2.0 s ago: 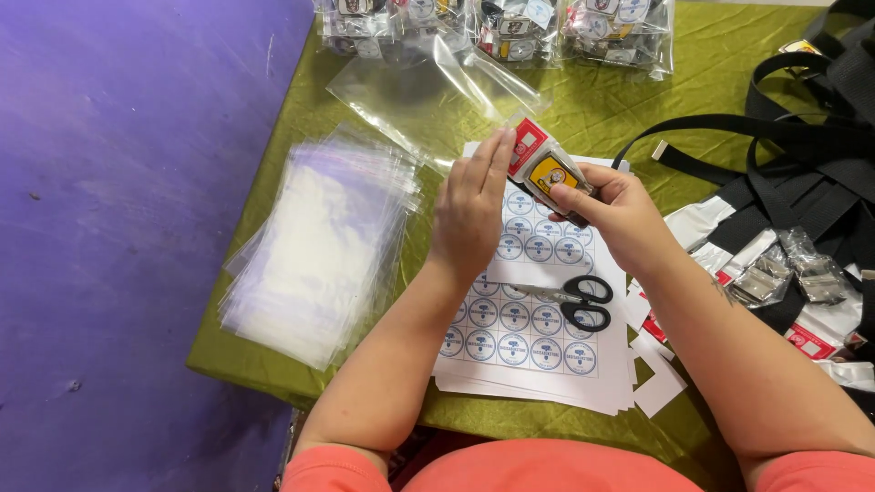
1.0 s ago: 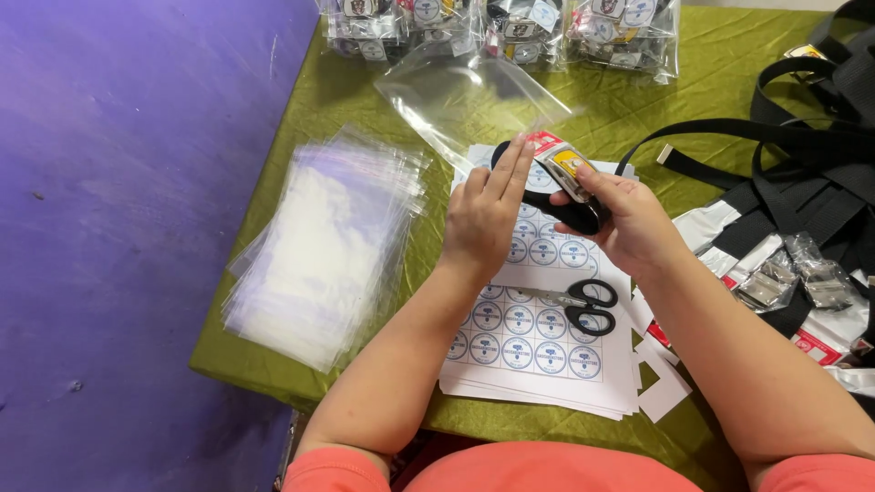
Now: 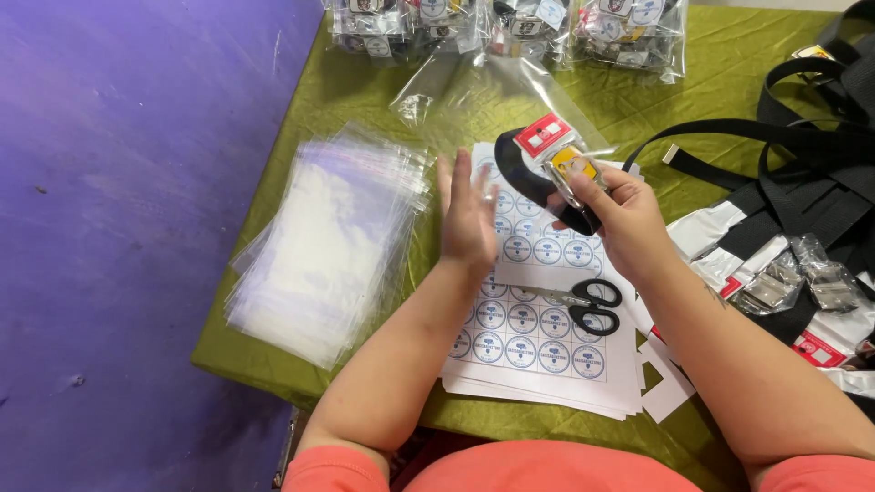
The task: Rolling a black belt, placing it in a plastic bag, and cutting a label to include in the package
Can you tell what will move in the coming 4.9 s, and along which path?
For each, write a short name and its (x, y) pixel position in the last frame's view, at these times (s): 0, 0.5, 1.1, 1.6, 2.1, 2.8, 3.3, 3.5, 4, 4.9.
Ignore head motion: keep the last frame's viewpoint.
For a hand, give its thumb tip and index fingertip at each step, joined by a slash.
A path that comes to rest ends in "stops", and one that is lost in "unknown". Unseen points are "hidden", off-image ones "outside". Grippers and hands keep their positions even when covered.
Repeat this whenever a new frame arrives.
rolled black belt with yellow buckle and red tag: (550, 175) (530, 181) (527, 183) (520, 178) (536, 157) (534, 152) (530, 157) (532, 155) (540, 150) (514, 174)
clear plastic bag: (492, 107) (478, 110) (481, 114) (487, 131) (497, 132) (516, 148) (520, 153) (524, 151) (545, 155) (549, 184)
left hand: (461, 153)/(444, 156) (504, 163)/(467, 145) (504, 174)/(496, 178) (482, 157)/(495, 164) (541, 177)/(522, 165) (531, 175)/(535, 173) (489, 159)/(508, 156) (495, 158)/(507, 152) (521, 173)/(524, 162) (460, 150)/(439, 120)
right hand: (569, 176)/(563, 178) (532, 217)/(543, 184) (525, 226)/(533, 195) (536, 229)/(527, 200) (543, 213)/(543, 193) (539, 214)/(535, 199) (537, 218)/(536, 198) (539, 212)/(534, 198) (534, 216)/(533, 185) (558, 201)/(546, 183)

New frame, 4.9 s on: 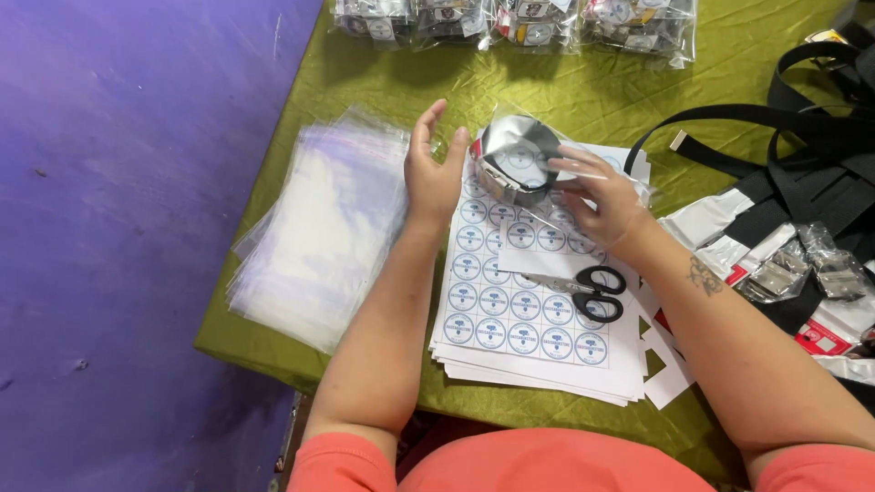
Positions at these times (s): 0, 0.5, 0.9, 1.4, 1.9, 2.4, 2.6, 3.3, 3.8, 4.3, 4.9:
rolled black belt with yellow buckle and red tag: (518, 160) (518, 150) (540, 143) (509, 134) (517, 126) stops
clear plastic bag: (554, 171) (574, 161) (592, 153) (565, 130) (569, 119) stops
black-handled scissors: (580, 290) (580, 290) (580, 290) (580, 290) (580, 290) (580, 293) (605, 257) (658, 203) (606, 270) (603, 277) (601, 279)
paper strip of round blue labels: (550, 249) (550, 249) (550, 249) (550, 249) (550, 249) (555, 241) (559, 230) (581, 190) (561, 126) (565, 145) (567, 150)
left hand: (465, 134)/(443, 103) (484, 159)/(470, 133) (515, 193)/(532, 152) (469, 181)/(498, 134) (516, 221)/(511, 209) (530, 270)/(518, 222) (522, 233)/(527, 213) (578, 203)/(573, 211) (551, 169)/(539, 168) (562, 187)/(547, 192) (566, 190)/(553, 195)
right hand: (563, 187)/(551, 169) (613, 149)/(601, 124) (637, 137)/(598, 130) (644, 148)/(648, 118) (614, 256)/(610, 254) (607, 312)/(609, 290) (626, 280)/(618, 262) (627, 226)/(639, 210) (611, 281)/(581, 295) (602, 286)/(579, 293) (599, 287)/(580, 294)

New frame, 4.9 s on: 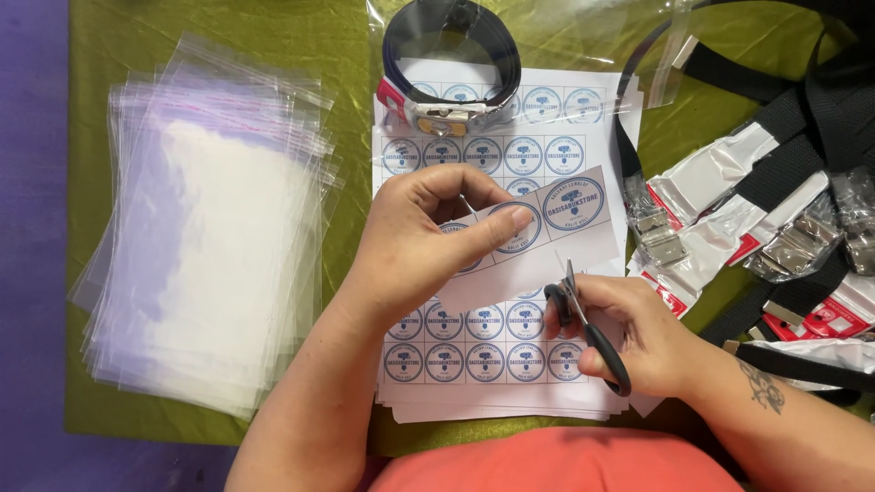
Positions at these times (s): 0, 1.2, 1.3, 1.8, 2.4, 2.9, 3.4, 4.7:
black-handled scissors: (581, 320) (569, 297) (569, 297) (572, 297) stops
paper strip of round blue labels: (526, 236) (515, 230) (515, 230) (518, 237) (517, 244) (520, 243) (524, 251) (523, 256)
left hand: (527, 216)/(508, 221) (516, 207)/(499, 209) (517, 206)/(499, 209) (525, 213)/(506, 218) (527, 220)/(507, 225) (531, 220)/(511, 225) (528, 227)/(522, 221) (531, 240)/(529, 224)
right hand: (581, 360)/(552, 327) (557, 330)/(571, 330) (557, 330)/(571, 329) (558, 329)/(569, 327) (556, 329)/(567, 327) stops

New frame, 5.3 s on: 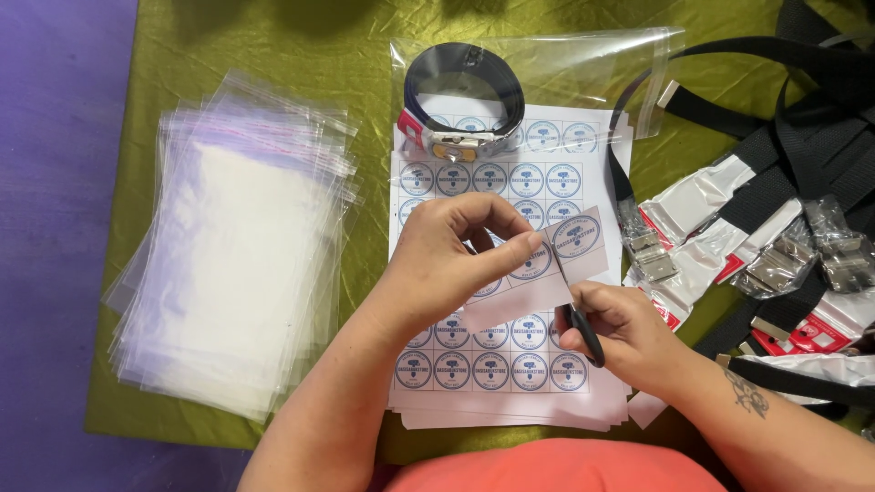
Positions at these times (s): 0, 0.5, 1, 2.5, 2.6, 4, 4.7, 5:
paper strip of round blue labels: (528, 269) (530, 275) (531, 276) (523, 297) (524, 299) (504, 287) (518, 287) (518, 287)
single cut-out round blue label: hidden hidden hidden (580, 250) (581, 249) (529, 196) (519, 196) (535, 208)
left hand: (529, 243)/(531, 240) (536, 248)/(538, 248) (536, 252)/(537, 251) (536, 259)/(542, 243) (540, 266)/(547, 225) (518, 206)/(519, 169) (516, 207)/(493, 208) (534, 222)/(518, 230)
right hand: (552, 339)/(572, 336) (553, 339)/(582, 335) (551, 339)/(577, 334) (554, 334)/(583, 329) (560, 333)/(578, 327) (554, 327)/(579, 331) (560, 333)/(569, 331) (582, 344)/(563, 329)

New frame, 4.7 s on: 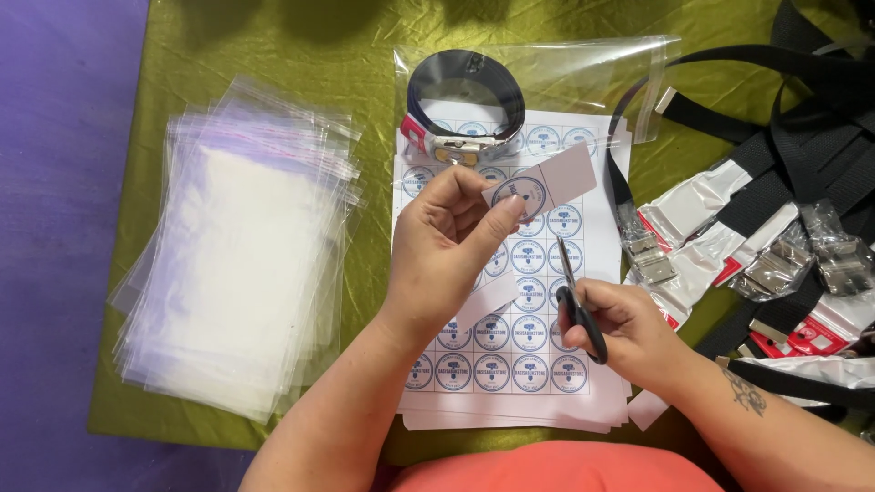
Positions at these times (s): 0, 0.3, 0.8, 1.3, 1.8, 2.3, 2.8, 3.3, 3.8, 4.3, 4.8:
single cut-out round blue label: (520, 198) (535, 210) (553, 235) (555, 237) (556, 237) (555, 235) (547, 241) (541, 243) stops
left hand: (517, 209)/(495, 210) (535, 223)/(519, 232) (553, 236)/(517, 242) (556, 238)/(522, 241) (555, 238)/(524, 242) (554, 238)/(524, 241) (558, 240)/(542, 229) (558, 236)/(533, 243) stops
right hand: (560, 335)/(569, 333) (582, 345)/(563, 331) (588, 338)/(564, 324) (592, 335)/(563, 322) (590, 333)/(562, 319) (587, 329)/(566, 322) (575, 329)/(567, 328) (569, 330)/(565, 331) (562, 325)/(569, 328) stops

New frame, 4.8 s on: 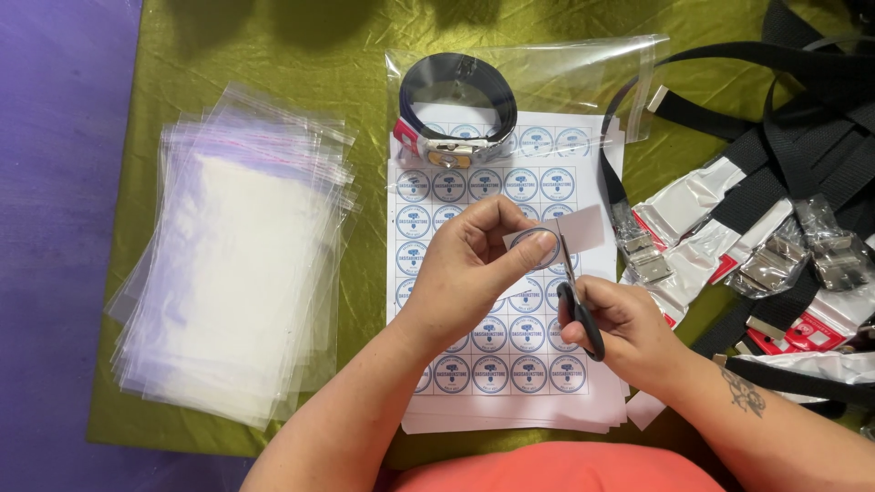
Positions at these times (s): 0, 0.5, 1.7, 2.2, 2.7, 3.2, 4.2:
black-handled scissors: (574, 292) (577, 296) (576, 292) (649, 253) (688, 266) (558, 297) (554, 299)
single cut-out round blue label: (533, 247) (539, 253) (543, 252) (546, 258) (549, 254) (509, 213) (681, 92)
left hand: (549, 242)/(525, 246) (556, 246)/(530, 252) (552, 242)/(545, 247) (565, 257)/(539, 266) (562, 257)/(553, 253) (525, 222)/(519, 196) (448, 187)/(393, 119)
right hand: (558, 328)/(569, 329) (562, 326)/(569, 328) (553, 314)/(568, 328) (598, 278)/(608, 256) (656, 285)/(660, 279) (574, 327)/(577, 293) (690, 99)/(703, 86)

